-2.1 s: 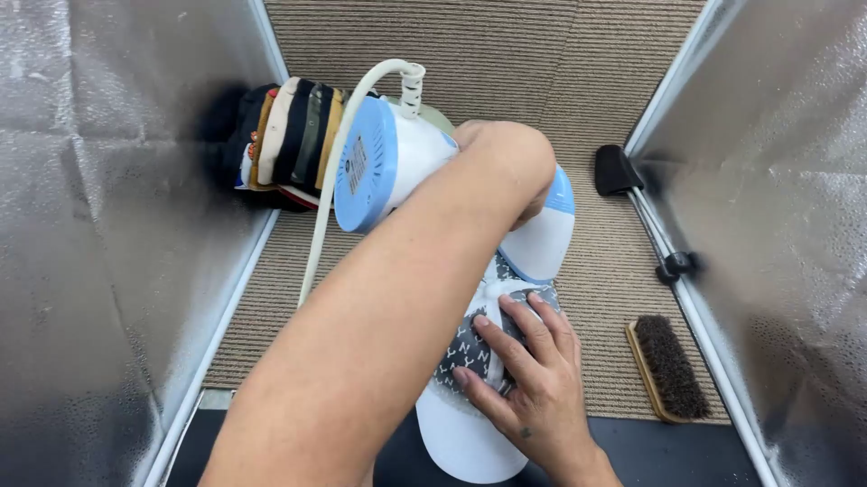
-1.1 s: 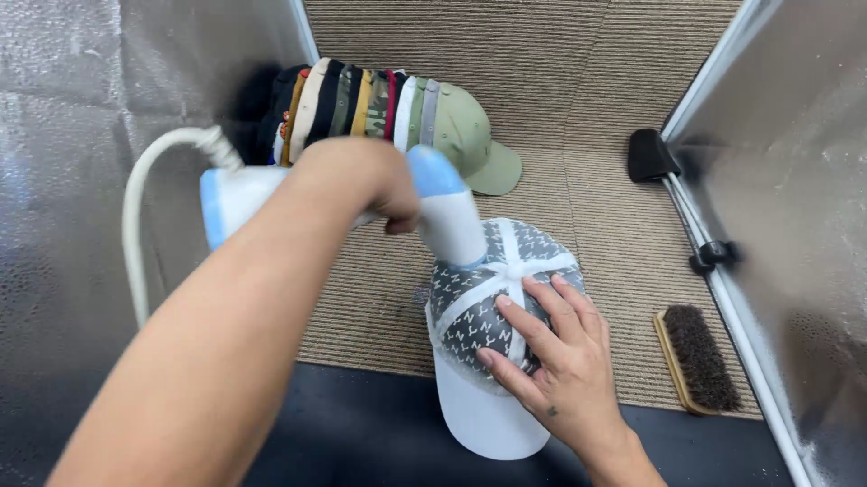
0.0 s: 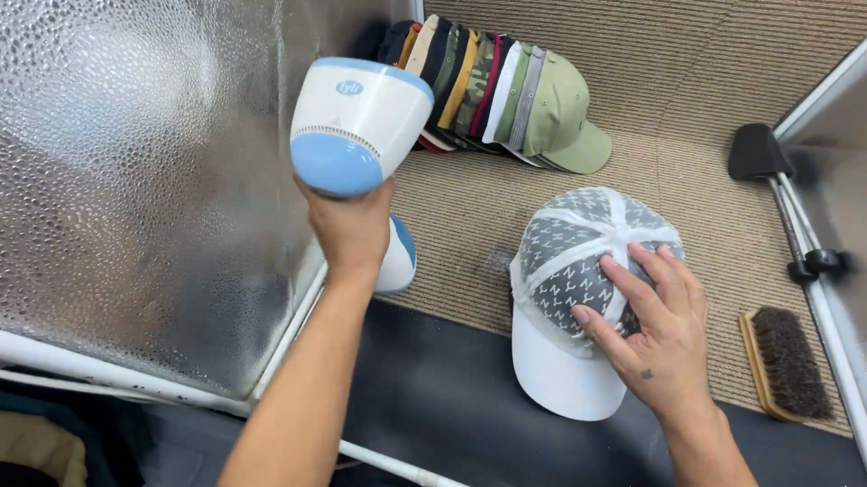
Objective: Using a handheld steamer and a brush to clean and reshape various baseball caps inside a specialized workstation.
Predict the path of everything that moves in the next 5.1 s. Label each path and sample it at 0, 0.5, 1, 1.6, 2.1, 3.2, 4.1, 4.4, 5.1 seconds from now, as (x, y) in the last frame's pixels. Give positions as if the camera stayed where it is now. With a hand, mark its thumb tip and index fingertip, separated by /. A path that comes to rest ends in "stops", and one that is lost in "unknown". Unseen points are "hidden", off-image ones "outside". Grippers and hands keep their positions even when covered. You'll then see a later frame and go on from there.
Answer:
blue and white handheld steamer: (359, 169) (352, 184) (362, 189) stops
wooden bristle brush: (786, 364) (786, 364) (782, 377) (849, 271) (659, 253) (587, 332) (655, 309) (697, 375) (672, 434)
white mesh NY baseball cap: (591, 298) (589, 293) (594, 297) (576, 339) (567, 394) (561, 419) (564, 402) stops
left hand: (393, 171)/(309, 152) (391, 186)/(342, 184) (548, 367)/(499, 336) (523, 401)/(512, 385) (506, 455)/(493, 430) (506, 466)/(491, 432) (508, 457)/(496, 429) stops
right hand: (582, 313)/(609, 265) (642, 295)/(666, 249) (742, 312)/(767, 290) outside (704, 282)/(671, 228) (623, 375)/(589, 327) (694, 336)/(672, 282) (719, 388)/(704, 334) (691, 443)/(684, 400)

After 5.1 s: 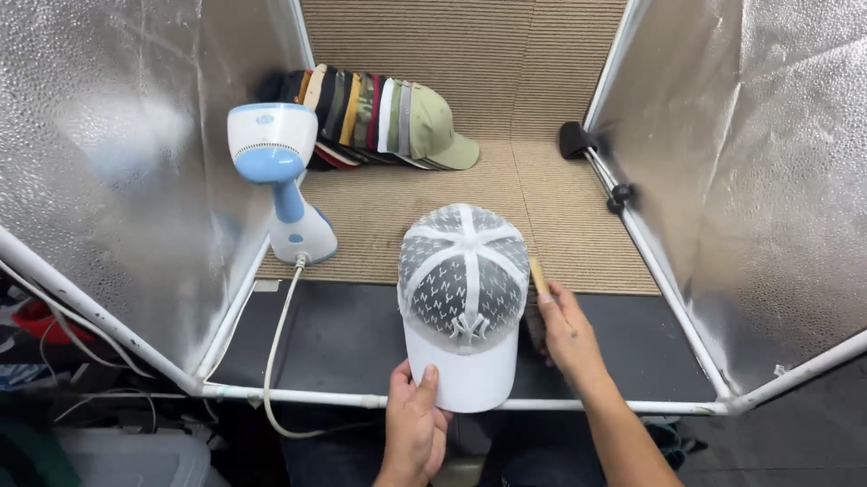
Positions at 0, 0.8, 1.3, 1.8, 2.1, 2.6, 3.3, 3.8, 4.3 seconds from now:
wooden bristle brush: (539, 304) (494, 202) (499, 206) (507, 215) (503, 231) (546, 259) (492, 225) (445, 202) (433, 199)
white mesh NY baseball cap: (463, 304) (463, 306) (468, 301) (471, 300) (465, 301) (467, 305) (443, 308) (462, 306) (461, 299)
left hand: (430, 367)/(422, 357) (433, 377)/(411, 364) (507, 309)/(481, 270) (504, 310)/(481, 271) (502, 312)/(477, 272) (501, 317)/(474, 276) (508, 259)/(469, 210) (453, 228)/(446, 204) (449, 194)/(422, 206)
right hand: (546, 298)/(544, 283) (503, 199)/(495, 201) (496, 197)/(500, 202) (503, 201)/(507, 213) (518, 248)/(517, 220) (561, 273)/(565, 247) (486, 252)/(521, 215) (459, 312)/(463, 280) (454, 310)/(460, 280)

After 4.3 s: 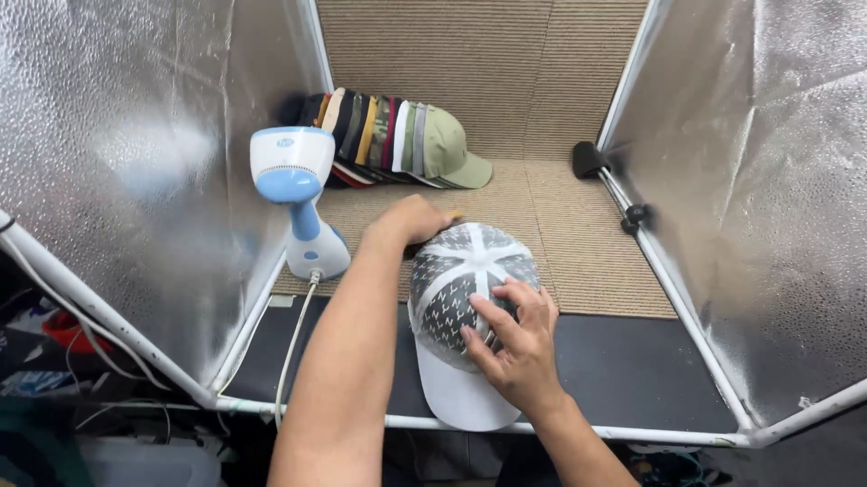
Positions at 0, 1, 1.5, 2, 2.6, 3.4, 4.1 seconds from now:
wooden bristle brush: (447, 219) (453, 221) (407, 270) (405, 277) (495, 317) (406, 275) (479, 261)
left hand: (463, 215)/(436, 225) (457, 234)/(448, 218) (409, 279)/(392, 250) (413, 294)/(394, 271) (505, 351)/(486, 316) (409, 280)/(396, 276) (489, 287)/(479, 257)
right hand: (465, 332)/(472, 303) (463, 333)/(473, 300) (484, 251)/(496, 221) (484, 226)/(479, 223) (483, 227)/(480, 226) (490, 228)/(484, 229) (496, 223)/(484, 225)

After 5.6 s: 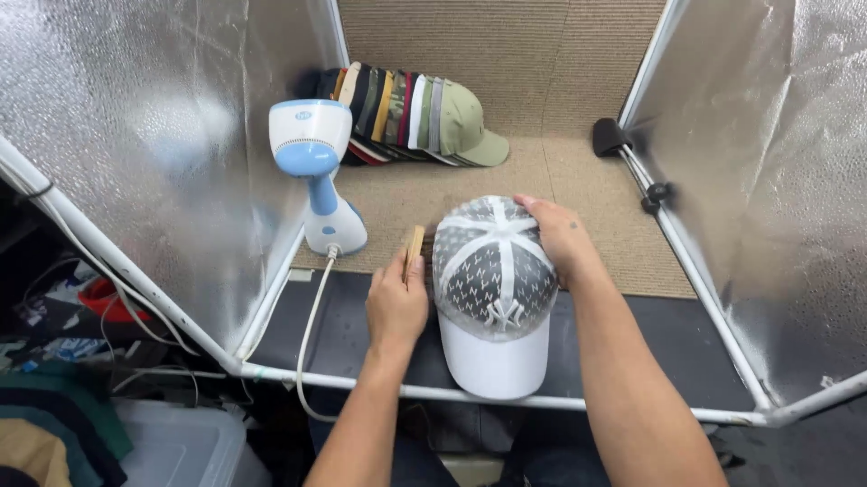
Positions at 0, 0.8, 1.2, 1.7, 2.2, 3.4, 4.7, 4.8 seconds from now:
wooden bristle brush: (417, 253) (494, 215) (448, 230) (505, 194) (565, 244) (545, 331) (507, 379) (477, 351)
left hand: (416, 257)/(404, 252) (513, 227)/(506, 198) (538, 303)/(525, 267) (499, 264)/(487, 239) (495, 215)/(494, 205) (493, 215)/(494, 202) stops
right hand: (527, 196)/(514, 195) (497, 220)/(486, 182) (465, 251)/(449, 228) (518, 206)/(501, 187) (582, 235)/(577, 226) (558, 348)/(545, 332) (530, 406)/(516, 381) (497, 381)/(483, 359)

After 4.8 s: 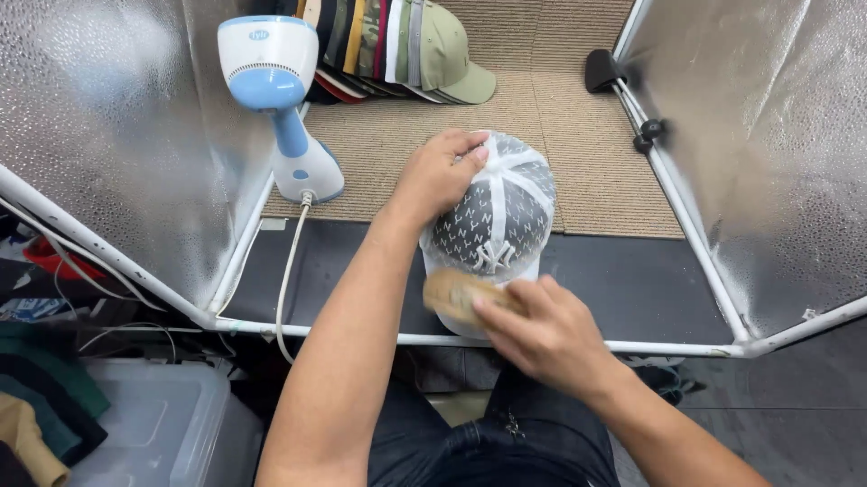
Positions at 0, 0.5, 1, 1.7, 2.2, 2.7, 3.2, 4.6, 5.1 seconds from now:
wooden bristle brush: (469, 299) (578, 274) (522, 248) (587, 189) (527, 158) (490, 121) (441, 173) (510, 143) (538, 158)
left hand: (485, 148)/(487, 134) (483, 150)/(488, 137) (481, 154)/(486, 138) (476, 142)/(465, 115) (520, 190)/(519, 133) (489, 116)/(475, 123) (447, 205)/(429, 166) (511, 167)/(487, 149) (532, 169)/(523, 143)
right hand: (489, 328)/(476, 306) (596, 305)/(589, 269) (528, 286)/(549, 245) (589, 198)/(610, 192) (494, 228)/(503, 212) (490, 237)/(500, 210) (491, 237)/(500, 208) (519, 218)/(515, 211) (514, 220)/(512, 206)

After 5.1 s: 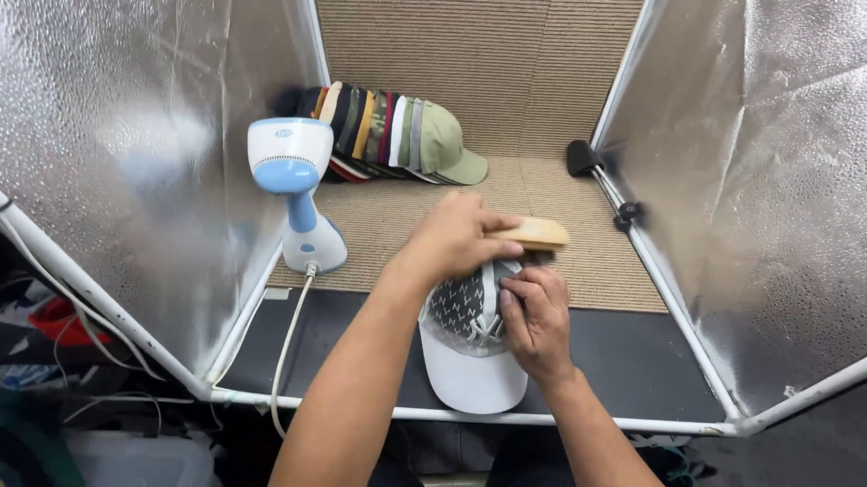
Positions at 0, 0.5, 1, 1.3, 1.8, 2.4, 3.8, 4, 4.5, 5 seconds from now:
wooden bristle brush: (526, 237) (454, 197) (454, 238) (505, 212) (546, 274) (586, 268) (571, 283) stops
white mesh NY baseball cap: (475, 314) (478, 307) (478, 307) (485, 306) (485, 311) (482, 307) (475, 244) stops
left hand: (520, 247)/(513, 223) (456, 213)/(442, 192) (468, 246)/(419, 195) (470, 278)/(435, 243) (460, 280)/(434, 246) (461, 278)/(428, 244) (450, 199)/(417, 209) (444, 179)/(422, 203) (449, 191)/(426, 192) (453, 192)/(428, 176)
right hand: (505, 292)/(503, 280) (512, 252)/(539, 215) (476, 254)/(463, 227) (510, 199)/(507, 204) (538, 265)/(535, 280) (609, 266)/(611, 273) (507, 200)/(513, 222) (512, 178)/(510, 208) (498, 193)/(502, 190) (495, 194)/(494, 172)

